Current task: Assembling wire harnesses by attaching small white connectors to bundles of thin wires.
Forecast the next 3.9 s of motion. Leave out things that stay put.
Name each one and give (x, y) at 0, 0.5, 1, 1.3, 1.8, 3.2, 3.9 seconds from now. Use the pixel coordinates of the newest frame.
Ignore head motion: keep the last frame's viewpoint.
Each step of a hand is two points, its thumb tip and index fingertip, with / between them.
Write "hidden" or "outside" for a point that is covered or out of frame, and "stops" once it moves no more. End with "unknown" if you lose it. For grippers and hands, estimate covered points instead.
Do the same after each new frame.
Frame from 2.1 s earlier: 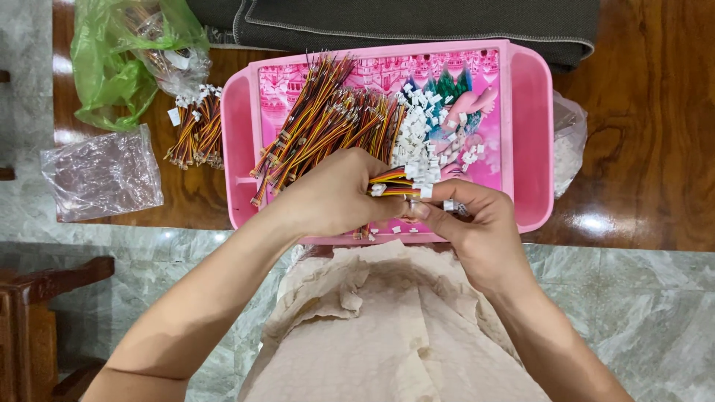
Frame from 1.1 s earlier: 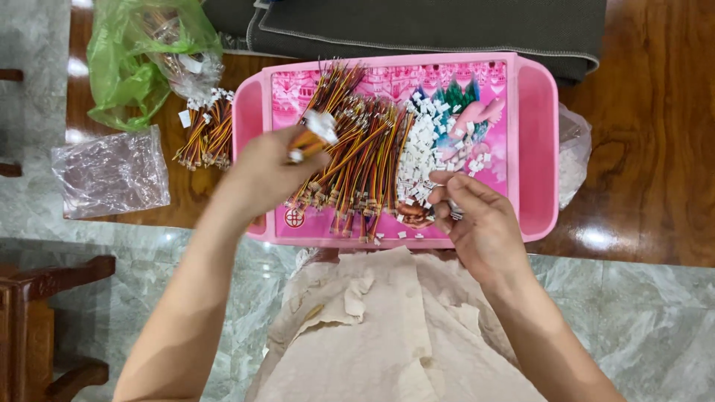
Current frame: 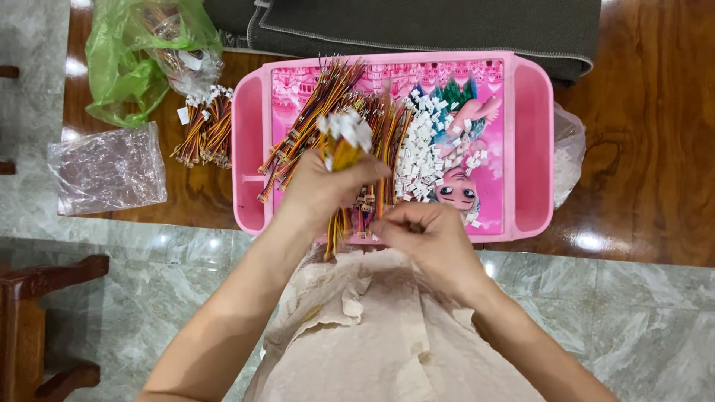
bundle of wires with white connectors: (342, 154) (379, 176) (366, 177) (371, 183) (371, 191) (379, 195) (385, 188)
orange, yellow and brown wire lead: (382, 179) (365, 238) (354, 233) (350, 238) (347, 242) (343, 241) (344, 234)
small white connector: hidden hidden hidden hidden (423, 209) (415, 224) (413, 225)
left hand: (383, 168)/(375, 170) (419, 201)/(416, 198) (408, 193)/(401, 201) (403, 207)/(390, 216) (401, 221)/(390, 223) (400, 243)/(388, 245) (399, 228)/(388, 224)
right hand: (371, 225)/(370, 231) (437, 178)/(427, 172) (438, 201)/(426, 167) (439, 202)/(428, 187) (432, 204)/(420, 190) (425, 230)/(418, 210) (421, 227)/(414, 209)

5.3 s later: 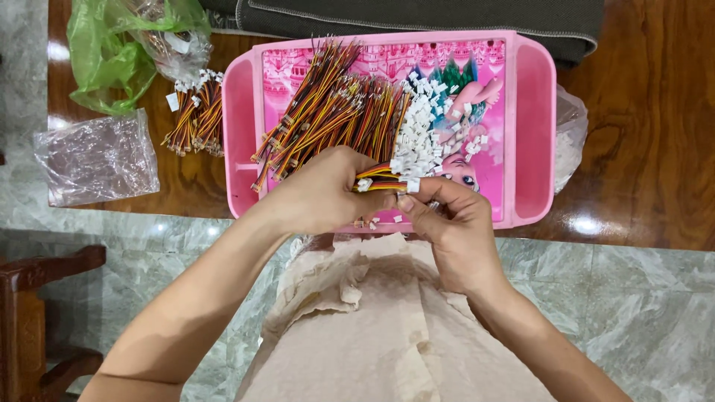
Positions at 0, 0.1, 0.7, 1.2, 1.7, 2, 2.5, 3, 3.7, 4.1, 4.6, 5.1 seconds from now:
bundle of wires with white connectors: (382, 179) (383, 176) (387, 194) (377, 183) (385, 178) (344, 175) (338, 187) (332, 171) (344, 173) (350, 185) (319, 122) (374, 174)
orange, yellow and brown wire lead: hidden hidden hidden hidden hidden hidden hidden hidden (388, 125) (399, 156) (382, 178) (365, 236)
left hand: (386, 198)/(383, 205) (391, 199)/(386, 203) (381, 213)/(384, 198) (381, 211)/(387, 209) (386, 204)/(394, 196) (353, 193)/(368, 190) (343, 209)/(331, 189) (365, 184)/(356, 186) (384, 196)/(374, 180) (399, 192)/(385, 205) (375, 120)/(370, 123) (423, 200)/(411, 203)
right hand: (399, 199)/(402, 192) (403, 196)/(405, 189) (398, 209)/(399, 194) (400, 205)/(402, 195) (401, 199)/(403, 194) (416, 188)/(407, 181) (389, 200)/(381, 207) (363, 191)/(366, 198) (393, 194)/(383, 189) (402, 211)/(400, 212) (392, 233)/(388, 232) (435, 177)/(423, 167)

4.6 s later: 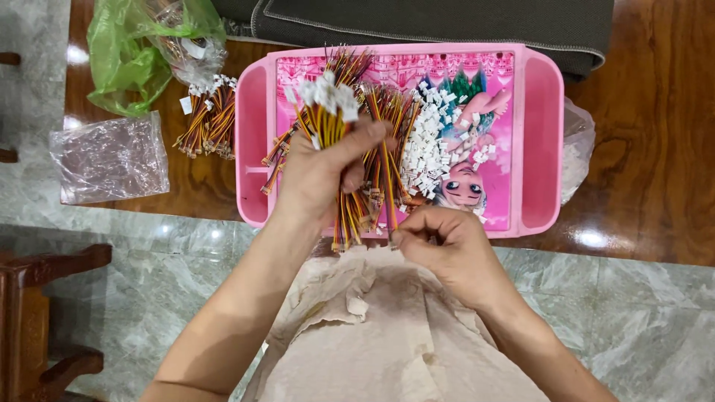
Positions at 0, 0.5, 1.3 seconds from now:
bundle of wires with white connectors: (328, 128) (381, 180) (368, 180)
orange, yellow and brown wire lead: (388, 184) (370, 240) (355, 232)
left hand: (383, 127)/(377, 130) (428, 205)/(417, 209) (419, 208)/(402, 208)
right hand: (396, 238)/(393, 237) (441, 184)/(428, 174) (447, 193)/(431, 175)

